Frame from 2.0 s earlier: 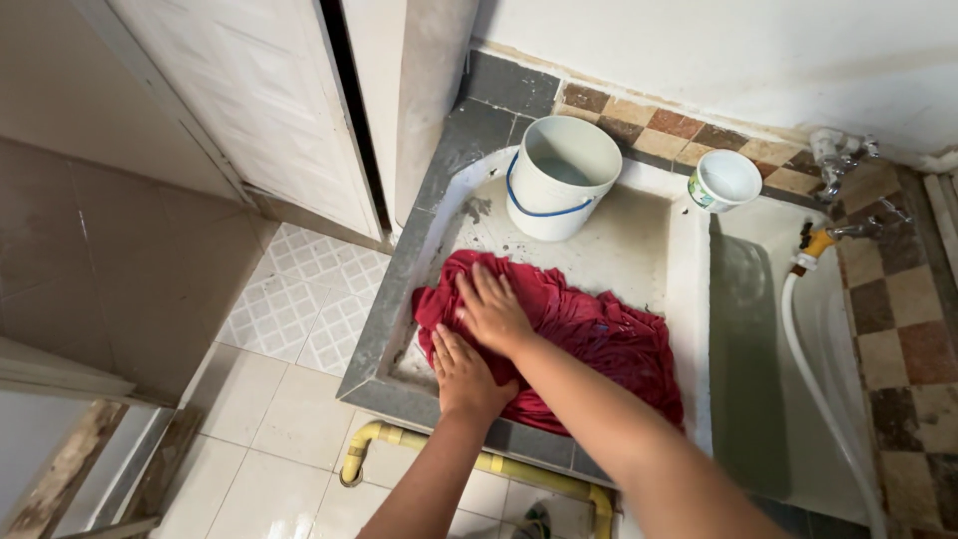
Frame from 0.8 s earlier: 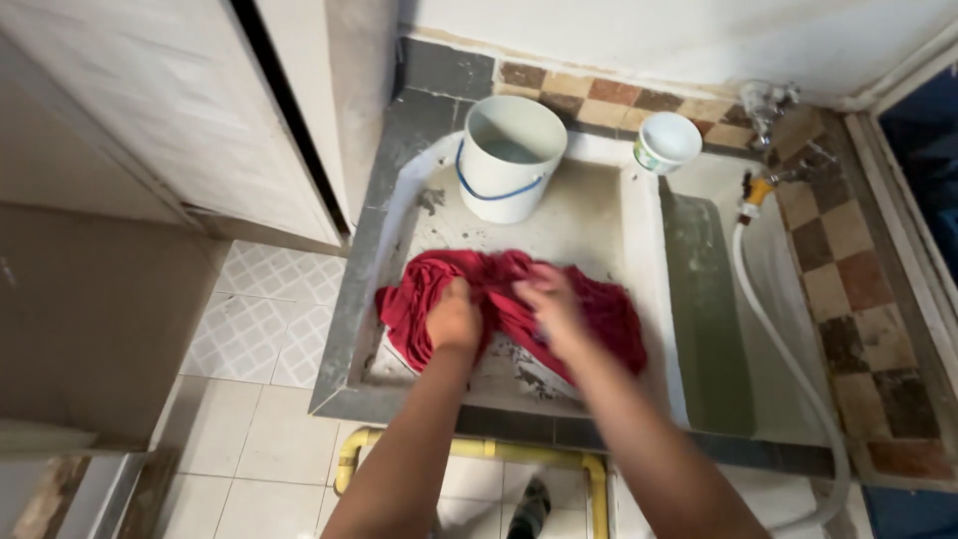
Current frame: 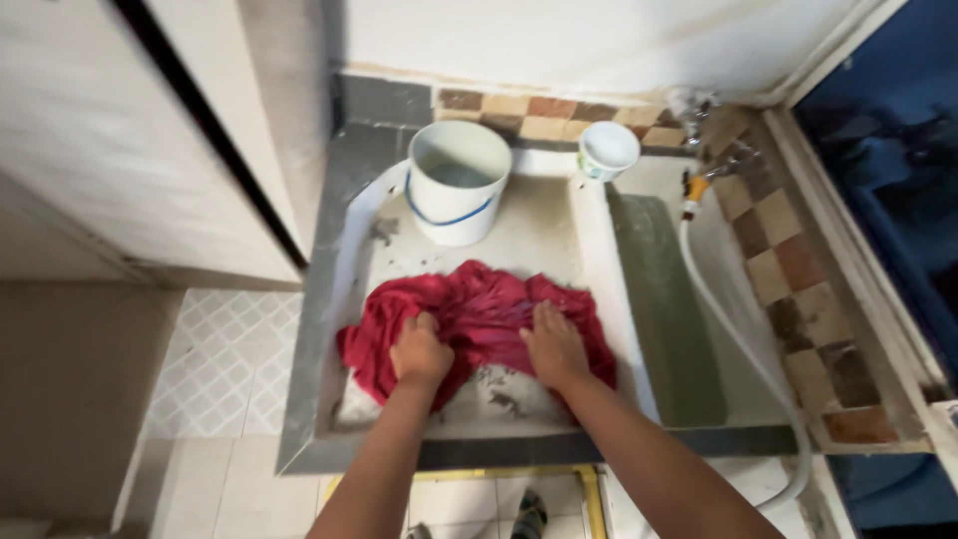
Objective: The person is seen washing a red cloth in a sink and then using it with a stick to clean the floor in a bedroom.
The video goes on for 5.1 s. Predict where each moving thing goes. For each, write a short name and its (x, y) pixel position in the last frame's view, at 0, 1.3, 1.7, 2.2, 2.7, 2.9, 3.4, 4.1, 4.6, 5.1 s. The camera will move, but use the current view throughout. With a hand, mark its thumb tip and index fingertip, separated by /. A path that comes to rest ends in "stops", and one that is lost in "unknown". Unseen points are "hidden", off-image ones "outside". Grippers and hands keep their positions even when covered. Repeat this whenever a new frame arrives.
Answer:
red cloth: (479, 322) (563, 301) (556, 304) (551, 304) (560, 304) (443, 308) (556, 306) (436, 309) (479, 307) (489, 323)
blue soap bar: hidden (550, 332) (539, 335) (534, 333) (536, 334) (537, 335) (540, 336) (541, 329) (541, 324) (424, 342)
chrome tap handle: (700, 105) (722, 92) (706, 97) (717, 95) (703, 98) (695, 101) (705, 99) (686, 96) stops
left hand: (443, 339)/(436, 322) (681, 116)/(693, 116) (689, 114)/(679, 119) (676, 126)/(687, 108) (691, 111)/(678, 113) (688, 99)/(678, 103) (681, 116)/(689, 109) (701, 96)/(677, 102) (467, 329)/(461, 308) (437, 409)/(374, 329)
right hand: (526, 327)/(546, 302) (532, 347)/(532, 302) (529, 354)/(525, 305) (517, 350)/(521, 304) (523, 348)/(520, 304) (523, 349)/(518, 305) (520, 349)/(524, 305) (522, 347)/(518, 306) (523, 345)/(535, 302) (415, 343)/(423, 308)

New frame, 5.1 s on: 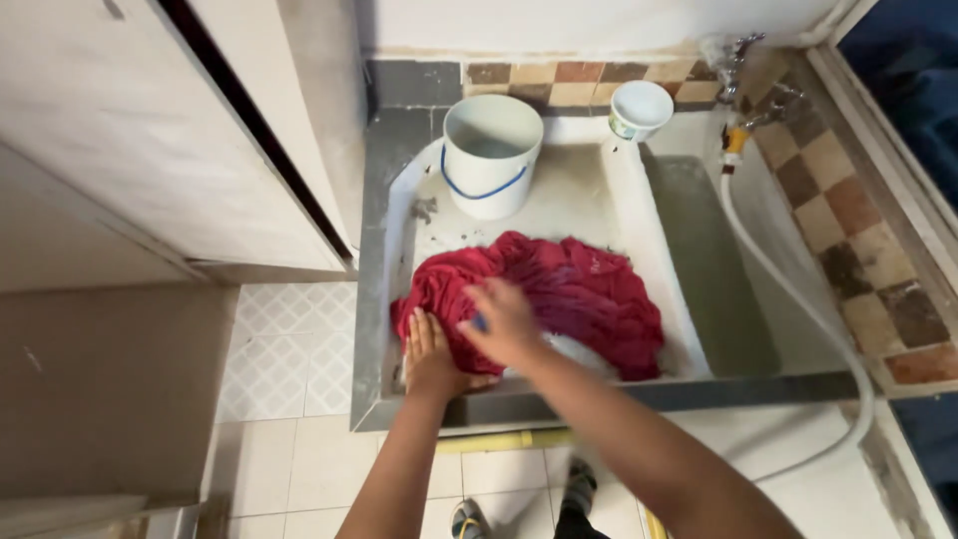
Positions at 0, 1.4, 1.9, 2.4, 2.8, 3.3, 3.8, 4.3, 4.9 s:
red cloth: (539, 299) (533, 299) (502, 315) (522, 316) (515, 310) (517, 311) (545, 294) (521, 290) (528, 308)
blue soap bar: (479, 320) (366, 225) stops
left hand: (494, 386)/(427, 312) (477, 409)/(432, 322) (478, 389)/(432, 325) (528, 330)/(510, 282) (503, 334)/(494, 328) (474, 351)/(443, 319) (530, 274)/(512, 259) (502, 315)/(501, 287) (500, 324)/(485, 325)
right hand: (468, 324)/(474, 289) (355, 235)/(393, 190) (486, 246)/(510, 225) (559, 269)/(568, 268) (548, 263)/(552, 266) (577, 306)/(594, 275) (555, 237)/(555, 246) (527, 280)/(534, 284) (570, 264)/(570, 267)

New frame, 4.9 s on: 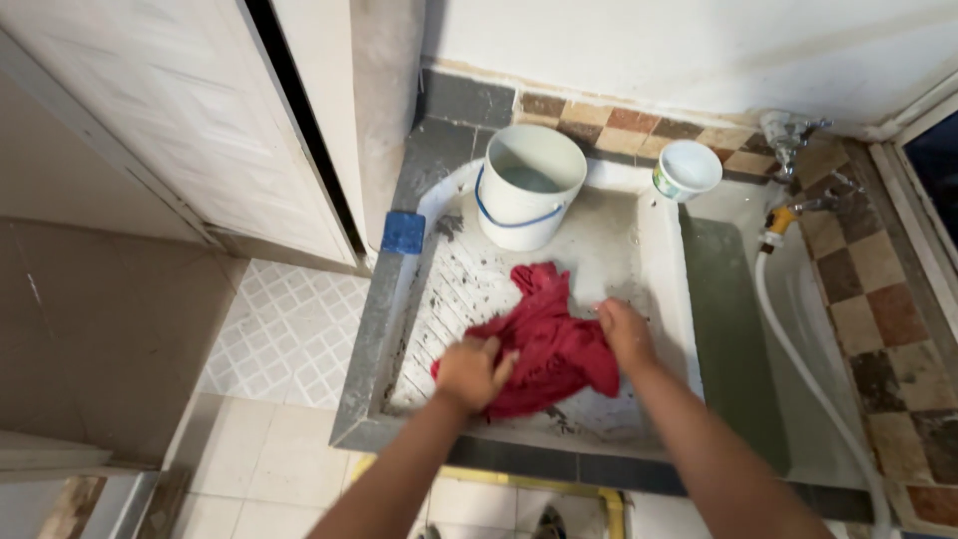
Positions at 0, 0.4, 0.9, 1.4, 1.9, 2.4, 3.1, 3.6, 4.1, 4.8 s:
red cloth: (542, 347) (516, 353) (530, 337) (526, 358) (530, 350) (541, 349) (548, 340) (543, 350) (556, 343) (551, 342)
left hand: (513, 359)/(497, 356) (494, 358)/(489, 347) (494, 355)/(485, 349) (491, 356)/(482, 351) (503, 363)/(468, 328) (530, 292)/(528, 280) (539, 286)/(532, 300) (529, 348)/(515, 344) (525, 351)/(508, 349) (530, 326)/(514, 300)
right hand: (592, 313)/(590, 315) (523, 334)/(528, 339) (559, 287)/(569, 291) (515, 335)/(526, 339) (582, 333)/(603, 306) (550, 317)/(550, 284) (558, 289)/(562, 293) (540, 309)/(555, 310) (560, 299)/(567, 303) (568, 303)/(559, 291)

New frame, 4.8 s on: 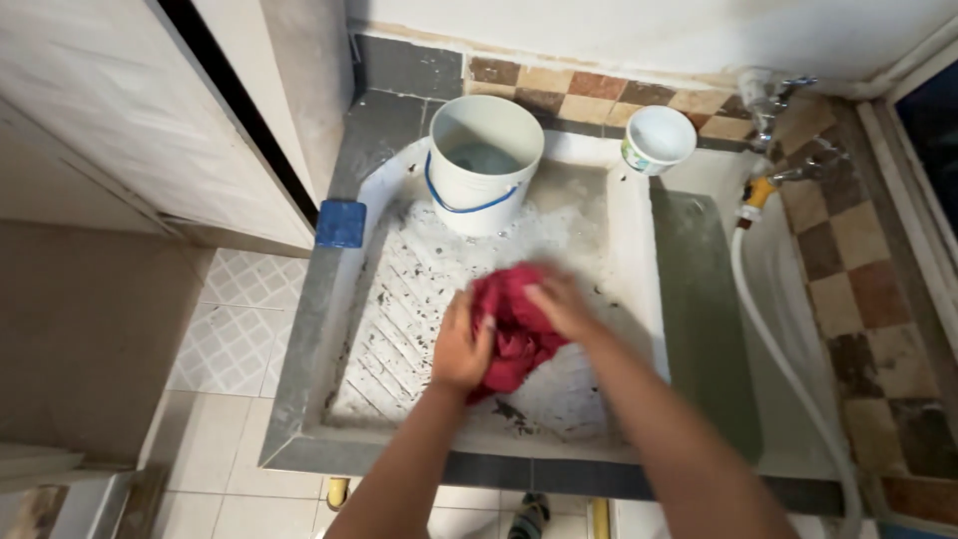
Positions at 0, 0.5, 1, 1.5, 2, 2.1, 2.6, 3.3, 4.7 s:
red cloth: (512, 329) (508, 344) (505, 363) (526, 311) (524, 345) (521, 342) (525, 320) (517, 312) (519, 322)
small white plastic tub with green label: (657, 141) (657, 141) (657, 141) (657, 141) (657, 141) (657, 141) (657, 141) (658, 244) (638, 269)
left hand: (485, 316)/(469, 288) (514, 332)/(509, 326) (508, 297)/(503, 302) (520, 263)/(515, 251) (512, 287)/(505, 295) (511, 285)/(502, 295) (502, 286)/(500, 284) (486, 278)/(486, 271) (588, 350)/(565, 305)
right hand: (530, 286)/(521, 272) (505, 351)/(513, 310) (525, 303)/(512, 308) (538, 276)/(537, 258) (526, 289)/(525, 295) (525, 285)/(525, 294) (557, 243)/(555, 255) (669, 254)/(674, 252) (614, 300)/(661, 237)

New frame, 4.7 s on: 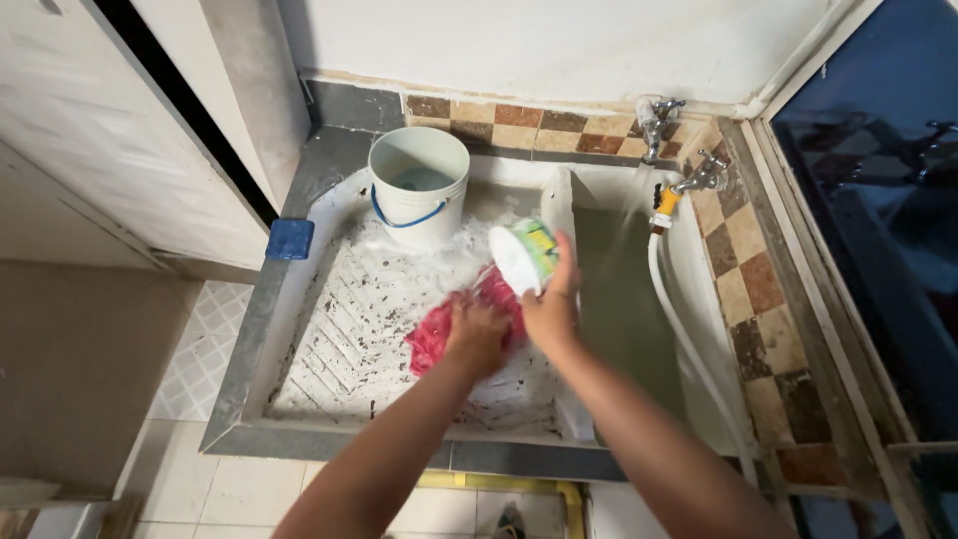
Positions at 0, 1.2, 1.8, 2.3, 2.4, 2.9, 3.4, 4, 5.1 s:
red cloth: (457, 322) (454, 358) (472, 343) (454, 324) (461, 317) (486, 367) (484, 352) (496, 344) (455, 322)
small white plastic tub with green label: (524, 256) (612, 327) (612, 327) (612, 327) (612, 327) (612, 327) (612, 327) (644, 402) (576, 310)
left hand: (518, 344)/(500, 306) (460, 367)/(430, 332) (460, 361)/(428, 331) (406, 281)/(422, 258) (428, 293)/(442, 266) (489, 332)/(485, 331) (484, 313)/(481, 316) (474, 317)/(477, 308) (483, 348)/(462, 291)
right hand: (533, 296)/(564, 237) (439, 304)/(453, 299) (484, 289)/(494, 281) (492, 272)/(471, 269) (479, 290)/(474, 273) (489, 327)/(482, 334) (484, 304)/(480, 311) (634, 369)/(624, 355) (588, 342)/(599, 313)

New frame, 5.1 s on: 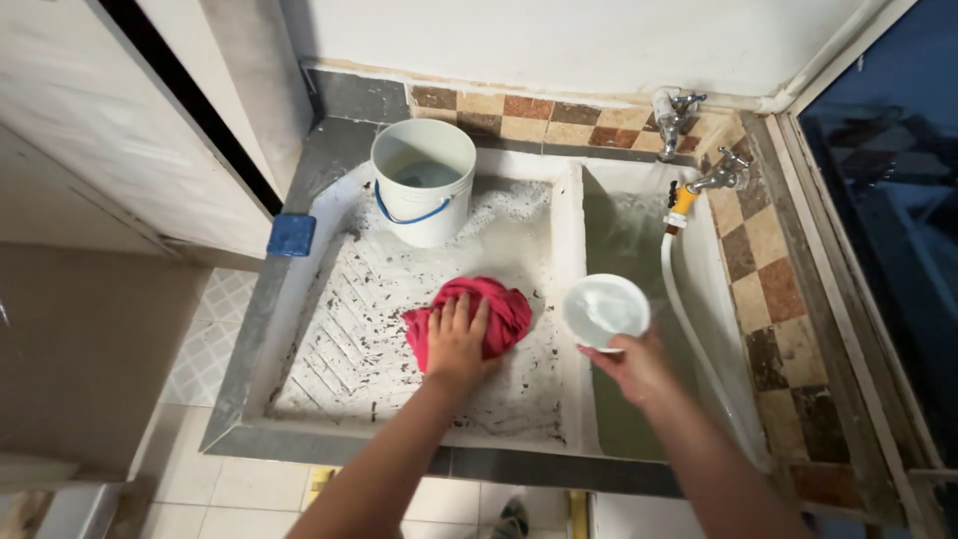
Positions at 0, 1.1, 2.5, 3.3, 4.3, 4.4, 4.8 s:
red cloth: (476, 320) (452, 270) (459, 297) (470, 318) (459, 290) (451, 275) (424, 216)
small white plastic tub with green label: (605, 313) (623, 350) (569, 252) (624, 305) (593, 239) (629, 263) (622, 347)
left hand: (505, 347)/(484, 289) (406, 211)/(431, 208) (444, 250)/(447, 250) (475, 296)/(469, 272) (473, 214)/(480, 216) (457, 180)/(462, 181) (418, 70)/(421, 88)
right hand: (612, 343)/(623, 312) (623, 333)/(639, 336) (577, 288)/(572, 242) (625, 324)/(623, 317) (579, 269)/(581, 214) (612, 290)/(609, 242) (614, 353)/(620, 325)

